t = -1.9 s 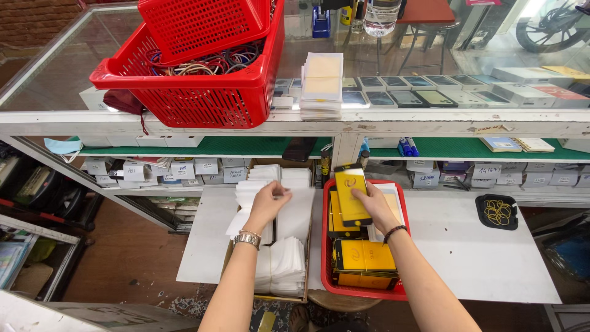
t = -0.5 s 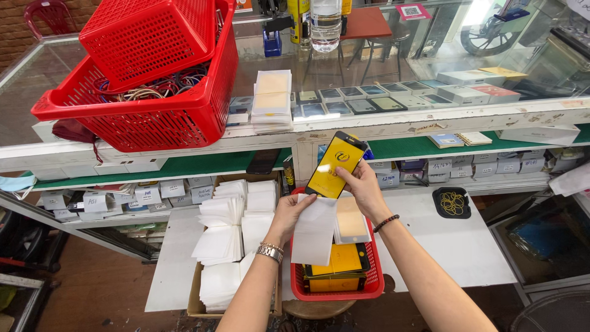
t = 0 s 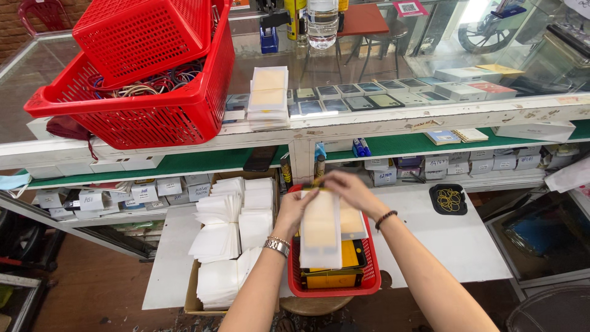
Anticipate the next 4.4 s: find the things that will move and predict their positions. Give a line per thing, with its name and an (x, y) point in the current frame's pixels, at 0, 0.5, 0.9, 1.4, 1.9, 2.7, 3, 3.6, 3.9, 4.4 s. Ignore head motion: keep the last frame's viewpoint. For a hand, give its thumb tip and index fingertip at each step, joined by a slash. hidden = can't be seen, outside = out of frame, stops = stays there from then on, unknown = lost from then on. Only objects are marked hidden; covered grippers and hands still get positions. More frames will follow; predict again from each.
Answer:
yellow screen protector: (321, 219) (338, 202) (350, 213) (350, 213) hidden hidden hidden hidden hidden hidden
white translucent sleeve: (321, 231) (338, 202) (350, 212) (350, 212) hidden hidden hidden hidden hidden hidden
yellow screen protector: (312, 206) (312, 206) (308, 208) (323, 179) (333, 162) (325, 211) (351, 209) (354, 218) stops
white translucent sleeve: hidden hidden (265, 219) (271, 216) (307, 214) (326, 211) (351, 208) (355, 218) stops
yellow screen protector: hidden hidden hidden (314, 214) (314, 214) (314, 214) (314, 214) (312, 209) (309, 211) (337, 178)
left hand: (318, 190)/(319, 195) (267, 200)/(260, 190) (261, 218)/(257, 207) (279, 194)/(271, 193) (319, 199)/(314, 190) (322, 172)/(321, 177) (311, 201)/(295, 195) (276, 213)/(261, 195) (263, 221)/(258, 212) (285, 199)/(277, 199)
right hand: (323, 185)/(315, 178) (350, 200)/(346, 189) (299, 218)/(319, 190) (324, 181)/(330, 172) (333, 172)/(332, 160) (331, 192)/(329, 167) (354, 198)/(346, 187) (302, 224)/(324, 192) (305, 214)/(320, 192) (336, 181)/(339, 174)

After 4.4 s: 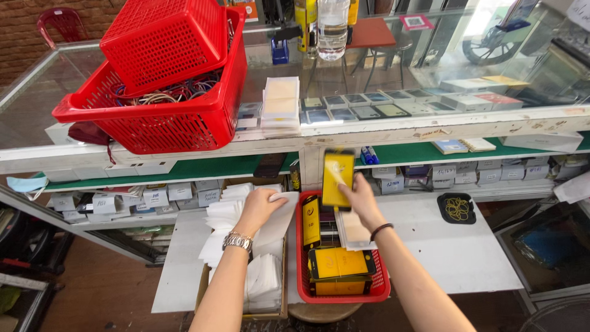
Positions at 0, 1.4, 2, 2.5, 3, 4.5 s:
yellow screen protector: (338, 179) (337, 213) (357, 211) (350, 214) stops
white translucent sleeve: (276, 218) (336, 215) (357, 211) (350, 214) stops
yellow screen protector: (312, 221) (312, 221) (312, 221) (312, 221) (300, 212) (297, 219)
white translucent sleeve: hidden hidden hidden hidden (262, 231) (300, 220)
left hand: (288, 199)/(280, 199) (337, 183)/(337, 187) (348, 206)/(328, 206) (334, 201)/(319, 190) (260, 221)/(255, 215) (297, 181)/(299, 187)
right hand: (338, 183)/(342, 176) (343, 182)/(338, 173) (353, 218)/(363, 197) (347, 216)/(352, 197) (298, 213)/(311, 183) (308, 203)/(306, 184)

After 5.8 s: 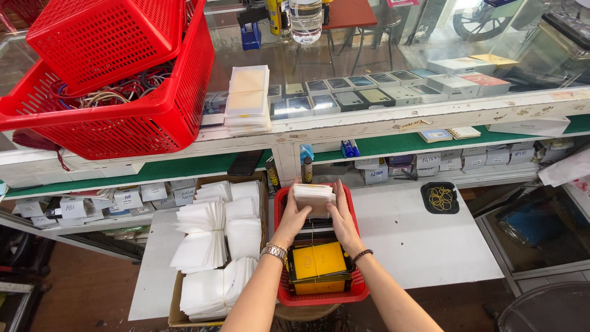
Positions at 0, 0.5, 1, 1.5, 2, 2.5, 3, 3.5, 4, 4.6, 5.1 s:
stack of sleeved screen protectors: (313, 198) (313, 201) (312, 200) (351, 205) (313, 204) (305, 208) (297, 207) (316, 216) (314, 216) (303, 246) (304, 186)
black tray of rubber bands: (440, 197) (440, 197) (440, 197) (440, 198) (376, 210) stops
left hand: (312, 206)/(300, 177) (313, 210)/(300, 186) (322, 203)/(312, 190) (351, 192)/(353, 192) (322, 198)/(315, 193) (318, 217)/(309, 204) (299, 196)/(303, 196) (317, 204)/(326, 208) (311, 207)/(323, 206) (314, 229)/(317, 221) (300, 185)/(293, 162)
right hand: (328, 203)/(336, 181) (343, 198)/(334, 189) (372, 194)/(374, 189) (405, 196)/(419, 191) (357, 188)/(353, 181) (340, 202)/(328, 198) (382, 213)/(387, 211) (382, 212)/(386, 212) (337, 204)/(335, 194) (306, 230)/(290, 204) (313, 207)/(319, 182)

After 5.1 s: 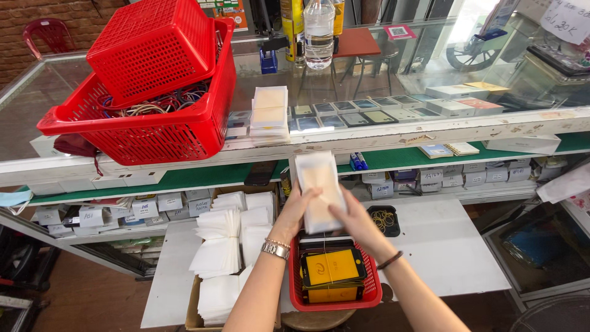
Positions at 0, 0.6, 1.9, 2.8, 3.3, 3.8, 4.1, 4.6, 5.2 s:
stack of sleeved screen protectors: (320, 192) (306, 106) stops
bundle of yellow screen protectors: (333, 267) (333, 267) (337, 260) (321, 220) (326, 223) (329, 219) (323, 215) (323, 238) (320, 223)
left hand: (319, 187)/(311, 169) (251, 210)/(256, 199) (332, 285)/(327, 243) (317, 211)/(325, 206) (317, 203)/(336, 211) (310, 203)/(298, 198) (308, 192)/(330, 197) (332, 211)/(339, 233) (315, 210)/(323, 211)
right hand: (331, 207)/(335, 186) (311, 111)/(321, 94) (344, 259)/(348, 240) (341, 224)/(334, 219) (321, 228)/(333, 209) (335, 218)/(345, 201) (320, 223)/(324, 202) (332, 226)/(331, 227) (379, 206)/(382, 207)

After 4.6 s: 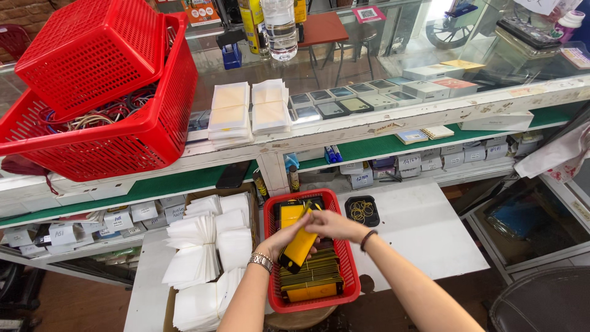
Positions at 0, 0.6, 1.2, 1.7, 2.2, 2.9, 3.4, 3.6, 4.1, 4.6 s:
bundle of yellow screen protectors: (299, 243) (300, 222) (294, 218) (280, 219) (280, 231) stops
yellow screen protector: hidden hidden hidden hidden (276, 222) (240, 190) (260, 196) (265, 197) (319, 213) (306, 228)
white translucent sleeve: hidden hidden hidden hidden (208, 248) (214, 236) (239, 241) (255, 249) (319, 213) (306, 228)
left hand: (306, 213)/(317, 233) (289, 213)/(300, 212) (293, 209)/(284, 201) (232, 232)/(220, 216) (227, 234)/(224, 227) (271, 218)/(266, 210) (278, 208)/(278, 206) (288, 205)/(289, 204) (292, 211)/(282, 208) (290, 229)/(282, 221)
right hand: (307, 228)/(308, 229) (358, 201)/(361, 201) (295, 220)/(296, 211) (298, 221)/(308, 206) (305, 217)/(308, 212) (290, 190)/(289, 179) (293, 199)/(291, 183) (307, 175)/(313, 151) (331, 197)/(331, 179) (300, 240)/(304, 226)

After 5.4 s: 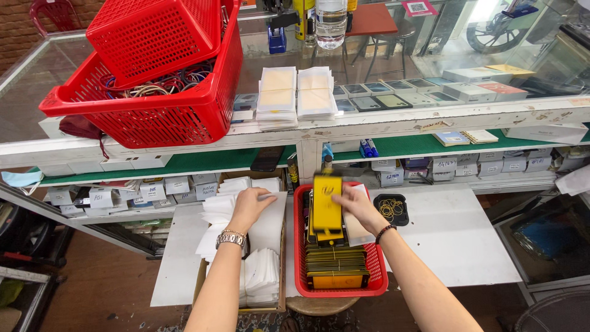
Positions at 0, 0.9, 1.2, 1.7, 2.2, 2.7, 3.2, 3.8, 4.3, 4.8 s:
yellow screen protector: (327, 203) (338, 183) (344, 212) (364, 213) (365, 221) (365, 221) (365, 221) (365, 221) (365, 221) hidden
white translucent sleeve: (268, 219) (323, 221) (345, 221) (367, 213) (366, 221) (366, 221) (366, 221) (366, 221) (366, 221) hidden
yellow screen protector: hidden hidden hidden (328, 218) (324, 216) (360, 167) (363, 166) (349, 185) (339, 213) (355, 212)
white translucent sleeve: hidden hidden hidden hidden (267, 222) (305, 209) (321, 215) (321, 233) (336, 229) (355, 212)
left hand: (278, 198)/(272, 195) (328, 198)/(326, 199) (341, 188)/(339, 189) (271, 213)/(270, 200) (271, 206)/(263, 210) (318, 205)/(312, 201) (336, 202)/(332, 202) (338, 203)/(339, 205) (339, 190)/(339, 191) (298, 193)/(284, 181)
right hand: (333, 197)/(328, 187) (343, 183)/(339, 173) (347, 180)/(342, 168) (359, 207)/(357, 195) (321, 219)/(342, 200) (358, 175)/(359, 164) (363, 174)/(362, 165) (350, 190)/(346, 178) (354, 194)/(353, 174) (360, 203)/(363, 188)

